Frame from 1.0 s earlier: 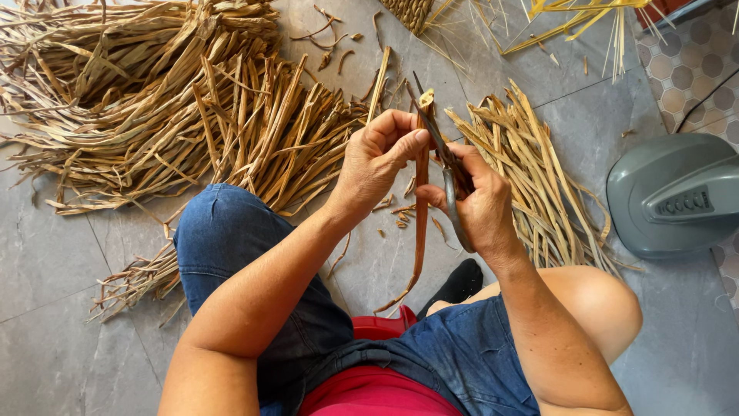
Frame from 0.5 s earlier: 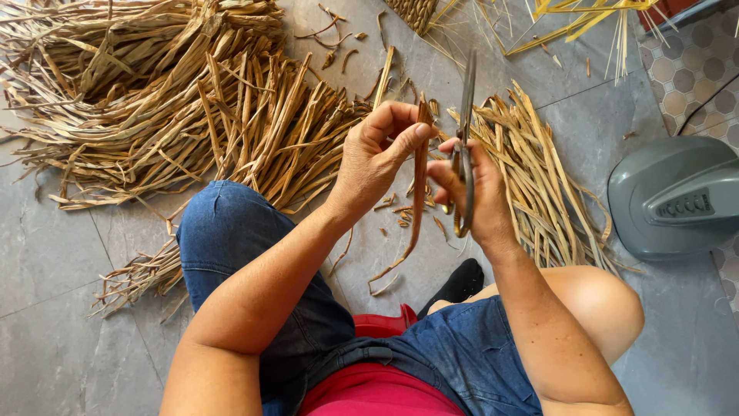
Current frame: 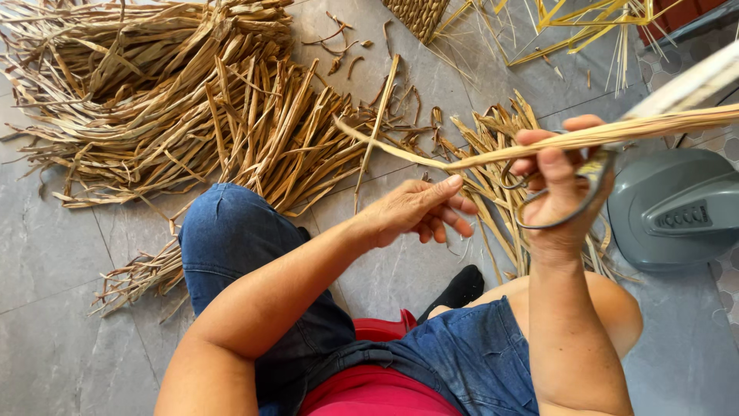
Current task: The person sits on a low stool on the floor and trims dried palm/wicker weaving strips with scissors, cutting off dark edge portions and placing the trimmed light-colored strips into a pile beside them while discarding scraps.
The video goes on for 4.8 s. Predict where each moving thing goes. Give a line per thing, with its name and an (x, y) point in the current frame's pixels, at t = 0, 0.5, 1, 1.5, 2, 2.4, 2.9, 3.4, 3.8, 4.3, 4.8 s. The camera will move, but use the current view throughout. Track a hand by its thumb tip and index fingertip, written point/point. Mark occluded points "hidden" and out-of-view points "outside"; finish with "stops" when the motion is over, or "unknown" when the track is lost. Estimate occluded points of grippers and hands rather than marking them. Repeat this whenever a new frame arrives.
metal scissors: (603, 156) (488, 192) (500, 157) (501, 148) (464, 197) (552, 148) (591, 188) (490, 183) (446, 183) (397, 255) (456, 219)
dried palm strip with dark edge: (531, 148) (410, 169) (422, 136) (416, 151) (447, 199) (548, 95) hidden hidden hidden hidden hidden
dried palm strip with thin brown tail: (375, 127) (375, 127) (375, 127) (375, 127) (375, 127) (375, 127) (376, 145) (410, 147) (453, 212) (361, 171) (388, 188)
left hand: (452, 176)/(466, 209) (337, 82)/(348, 75) (402, 190)/(403, 196) (392, 202)/(388, 211) (449, 215)/(452, 198) (455, 245)/(472, 228) (366, 202)/(366, 184) (423, 201)/(420, 189) (446, 255)/(456, 245) (361, 118)/(367, 100) (382, 144)/(394, 126)
right hand: (549, 149)/(569, 130) (471, 206)/(472, 182) (479, 176)/(492, 145) (477, 161)/(482, 154) (448, 173)/(438, 176) (548, 161)/(562, 144) (575, 205)/(599, 190) (478, 208)/(497, 191) (433, 195)/(440, 178) (401, 264)/(395, 244) (435, 240)/(445, 202)

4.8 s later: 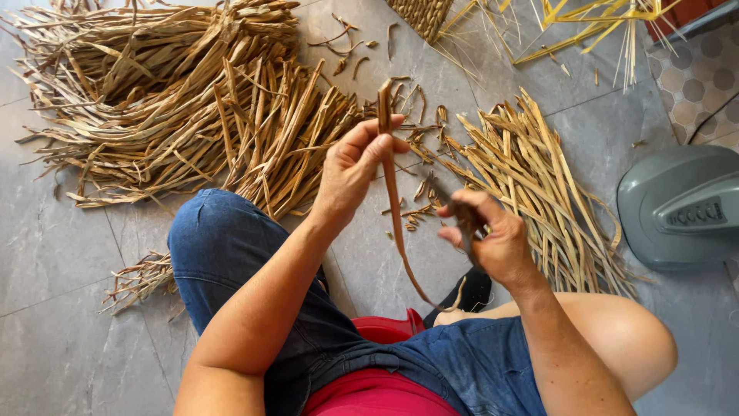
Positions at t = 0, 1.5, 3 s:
metal scissors: (461, 215) (445, 193) (462, 193)
dried palm strip with thin brown tail: (390, 179) (424, 200) (425, 187)
left hand: (386, 139)/(398, 122) (422, 177)/(426, 183) (403, 161)/(404, 175)
right hand: (440, 236)/(449, 197) (423, 220)/(437, 188) (428, 229)/(435, 200)

